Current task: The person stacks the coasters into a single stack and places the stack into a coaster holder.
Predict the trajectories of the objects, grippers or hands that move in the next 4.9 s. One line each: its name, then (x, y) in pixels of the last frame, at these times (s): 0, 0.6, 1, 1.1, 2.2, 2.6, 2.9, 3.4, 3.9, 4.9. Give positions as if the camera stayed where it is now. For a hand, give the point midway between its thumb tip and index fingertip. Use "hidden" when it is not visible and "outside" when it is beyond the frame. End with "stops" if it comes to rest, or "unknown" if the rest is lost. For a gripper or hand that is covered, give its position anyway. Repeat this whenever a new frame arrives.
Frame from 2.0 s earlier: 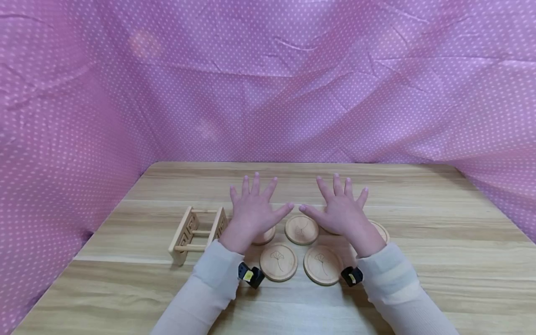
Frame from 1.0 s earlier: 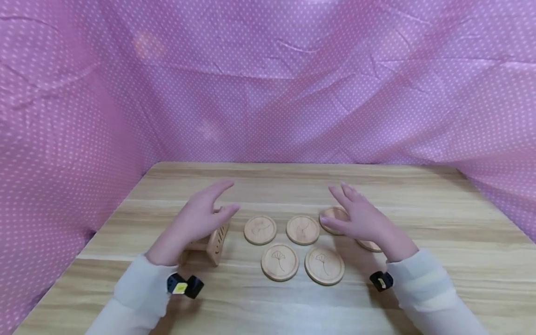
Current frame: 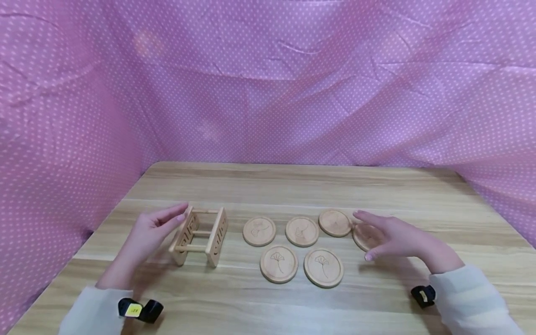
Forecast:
round wooden coaster: (369, 236) (369, 236) (371, 236) (370, 237) (374, 240) (374, 239) (372, 239) (367, 239) (357, 244) (335, 257)
left hand: (183, 209) (184, 216) (182, 216) (181, 216) (180, 220) stops
right hand: (355, 234) (366, 238) (367, 236) (366, 237) (367, 239) (368, 240) (367, 239) (361, 240) (352, 243) (330, 257)

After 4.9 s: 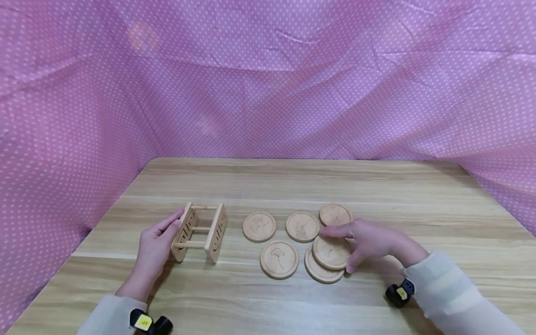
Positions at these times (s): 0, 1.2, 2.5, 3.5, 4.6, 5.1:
round wooden coaster: (332, 250) (327, 260) stops
right hand: (329, 251) (324, 261) (333, 215) (335, 209) (332, 214) (331, 215)

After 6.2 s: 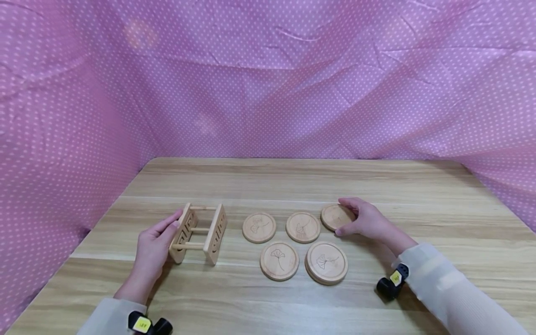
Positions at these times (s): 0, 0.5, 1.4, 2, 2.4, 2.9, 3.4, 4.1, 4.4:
round wooden coaster: (338, 218) (337, 216) (336, 223) (332, 232) (330, 241) (327, 250) (326, 256) stops
right hand: (333, 215) (333, 214) (330, 221) (327, 231) (325, 238) (323, 247) (321, 253) (323, 258) (324, 258)

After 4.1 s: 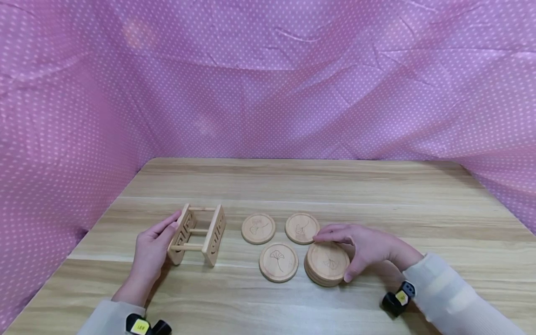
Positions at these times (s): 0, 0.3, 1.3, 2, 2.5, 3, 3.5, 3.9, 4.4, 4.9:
right hand: (323, 259) (323, 259) (323, 242) (321, 225) (316, 220) (311, 220) (307, 221) (303, 222) stops

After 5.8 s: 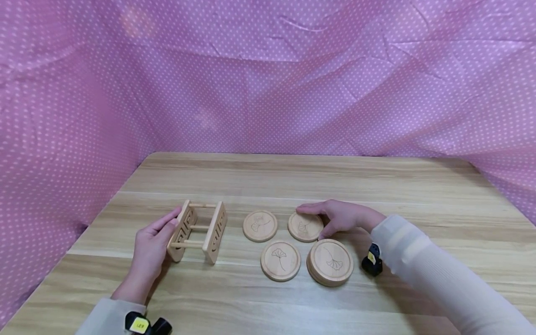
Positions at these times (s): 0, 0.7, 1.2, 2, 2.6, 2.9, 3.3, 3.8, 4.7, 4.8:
round wooden coaster: (306, 225) (308, 226) (310, 225) (315, 222) (319, 220) (321, 219) (323, 216) (325, 218) (326, 231) (326, 233)
right hand: (303, 223) (305, 224) (307, 223) (312, 220) (316, 219) (318, 217) (320, 214) (322, 217) (325, 229) (325, 231)

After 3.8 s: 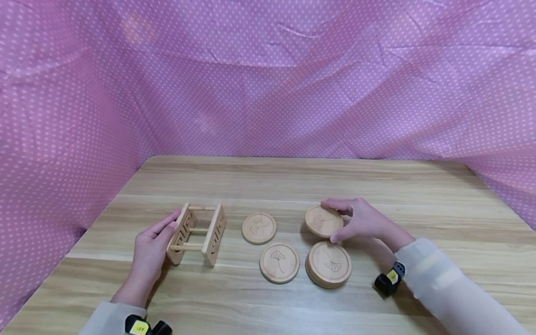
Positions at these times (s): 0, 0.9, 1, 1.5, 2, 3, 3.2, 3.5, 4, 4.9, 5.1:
round wooden coaster: (324, 221) (325, 234) (325, 235) (332, 244) (332, 252) (334, 259) stops
right hand: (321, 220) (324, 231) (324, 233) (331, 242) (331, 251) (334, 258) (333, 258) (332, 259) (332, 258) (320, 228) (317, 227)

